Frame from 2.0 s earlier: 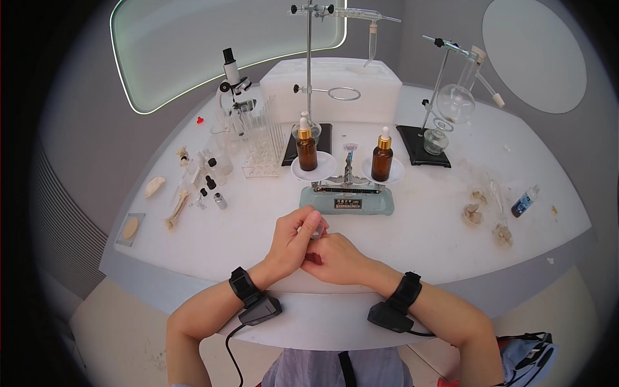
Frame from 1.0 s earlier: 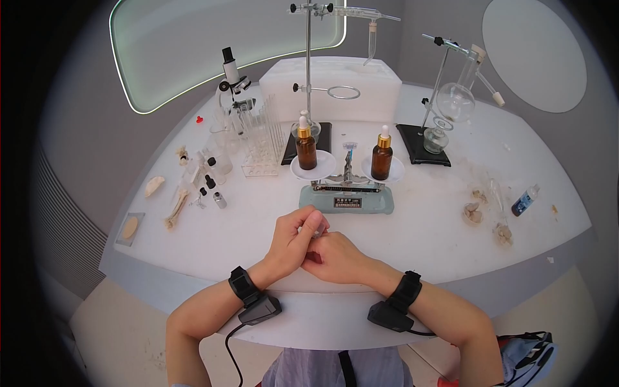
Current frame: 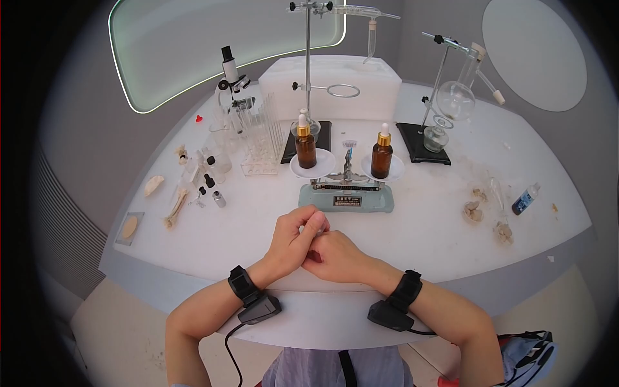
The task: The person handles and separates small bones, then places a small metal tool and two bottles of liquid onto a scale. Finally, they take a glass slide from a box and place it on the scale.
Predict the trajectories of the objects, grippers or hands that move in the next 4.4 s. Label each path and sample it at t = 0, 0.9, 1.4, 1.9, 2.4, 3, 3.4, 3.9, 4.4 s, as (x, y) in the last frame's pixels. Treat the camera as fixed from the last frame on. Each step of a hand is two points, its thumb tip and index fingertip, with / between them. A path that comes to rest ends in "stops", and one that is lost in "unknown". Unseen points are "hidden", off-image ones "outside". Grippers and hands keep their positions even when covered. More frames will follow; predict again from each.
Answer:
left hand: (322, 216)/(322, 229) (322, 216)/(324, 228) (322, 217)/(324, 228) (326, 221)/(325, 229) (325, 221)/(324, 228) (325, 221)/(326, 229) (327, 223)/(325, 228) (328, 224)/(324, 221) (220, 216)/(214, 214)

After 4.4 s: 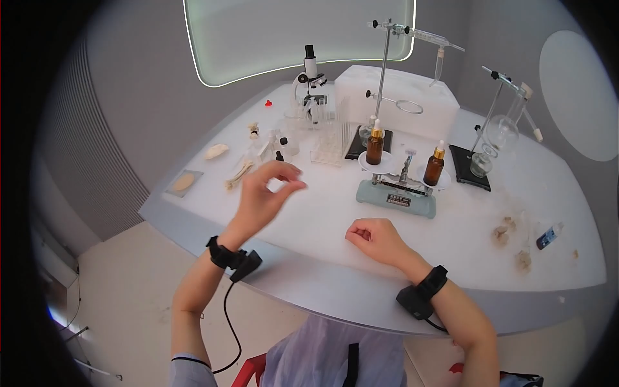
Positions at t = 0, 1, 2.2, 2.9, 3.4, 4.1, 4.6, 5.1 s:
amber dropper bottle with gold collar: (374, 148) (374, 148) (374, 148) (374, 148) (373, 143) (426, 135) (436, 138) (545, 189)
amber dropper bottle with gold collar: (433, 168) (433, 168) (433, 168) (433, 168) (433, 168) (436, 170) (435, 173) (535, 218)
left hand: (298, 183)/(294, 180) (267, 155)/(267, 154) (279, 124)/(270, 134) (394, 207)/(383, 207) (389, 152)/(373, 142) (446, 142)/(433, 129) (453, 153)/(437, 149) (551, 205)/(543, 195)

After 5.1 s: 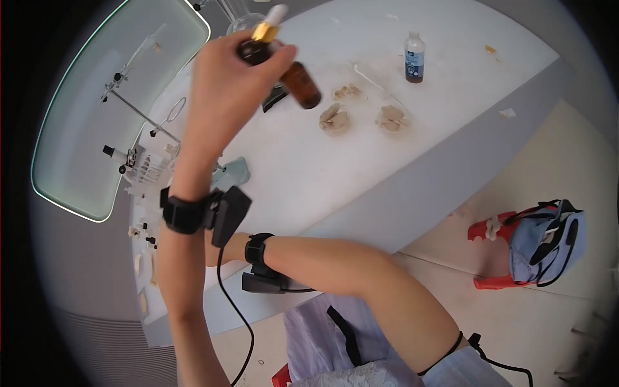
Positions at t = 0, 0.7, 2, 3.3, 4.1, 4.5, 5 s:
amber dropper bottle with gold collar: (253, 52) (391, 50) (405, 84) stops
amber dropper bottle with gold collar: (300, 84) (399, 79) (392, 81) stops
left hand: (290, 50)/(275, 53) (401, 59)/(389, 55) (418, 74)/(400, 76) (242, 246)/(236, 230) (194, 238)/(208, 225) (201, 231)/(212, 220) (205, 230)/(212, 217)
right hand: (200, 250)/(201, 251) (209, 249)/(214, 251) (208, 249)/(213, 250) (193, 261)/(196, 256) (199, 257)/(197, 252) (184, 241)/(196, 251) (184, 239)/(196, 248)

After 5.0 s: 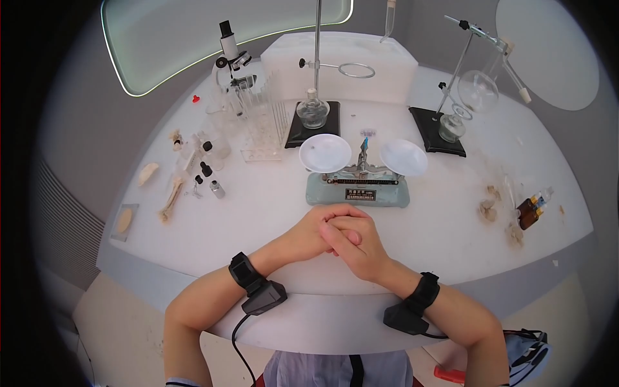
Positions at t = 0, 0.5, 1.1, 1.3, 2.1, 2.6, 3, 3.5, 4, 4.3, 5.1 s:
left hand: (360, 234)/(366, 221) (361, 230)/(365, 223) (362, 231)/(365, 224) (361, 231)/(364, 223) (239, 129)/(241, 142) (186, 145)/(176, 142) (176, 163)/(168, 166) (184, 161)/(176, 164) (202, 167)/(199, 165) (204, 163)/(199, 160) (200, 173)/(201, 165)
right hand: (325, 226)/(324, 243) (321, 227)/(334, 245) (326, 224)/(325, 241) (328, 222)/(323, 239) (345, 212)/(329, 240) (331, 213)/(328, 239) (328, 216)/(328, 240) (321, 221)/(325, 243) (319, 225)/(325, 244) unknown

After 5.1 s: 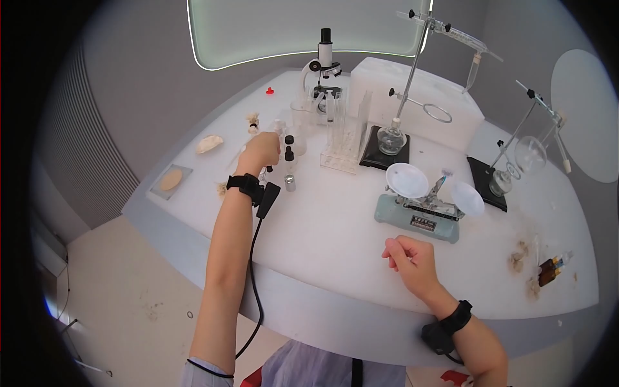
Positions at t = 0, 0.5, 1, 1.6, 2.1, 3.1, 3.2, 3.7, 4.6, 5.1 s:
small clear glass vial: hidden hidden hidden (407, 231) (390, 223) (395, 237) (395, 235) (394, 232) (336, 195) (331, 197)
left hand: (271, 162)/(274, 154) (271, 151)/(269, 145) (335, 148)/(338, 153) (408, 232)/(408, 228) (391, 220)/(396, 216) (392, 238)/(393, 230) (389, 235)/(391, 228) (386, 229)/(390, 221) (333, 204)/(333, 194) (326, 208)/(334, 192)
right hand: (388, 241)/(387, 259) (387, 243)/(387, 259) (389, 242)/(388, 259) (405, 238)/(406, 227) (397, 240)/(405, 232) (390, 245)/(400, 233) (391, 245)/(401, 231) (393, 244)/(405, 225) (385, 250)/(386, 246) (381, 255)/(380, 253)

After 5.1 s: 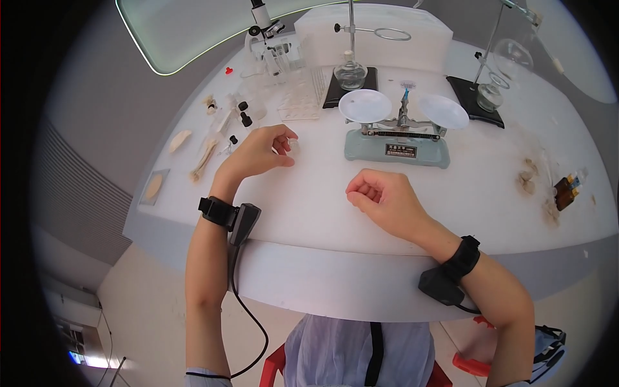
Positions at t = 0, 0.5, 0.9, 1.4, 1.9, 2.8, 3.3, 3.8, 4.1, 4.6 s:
small clear glass vial: (293, 148) (304, 146) (306, 148) (308, 150) (308, 150) (308, 150) (308, 150) (308, 150) (308, 151) (292, 143)
left hand: (289, 161)/(294, 142) (305, 155)/(301, 146) (308, 151)/(304, 147) (217, 104)/(212, 111) (233, 124)/(231, 119) (231, 126)/(228, 126) (291, 160)/(294, 134) (306, 167)/(308, 133) (303, 147)/(303, 143) (287, 138)/(284, 142)

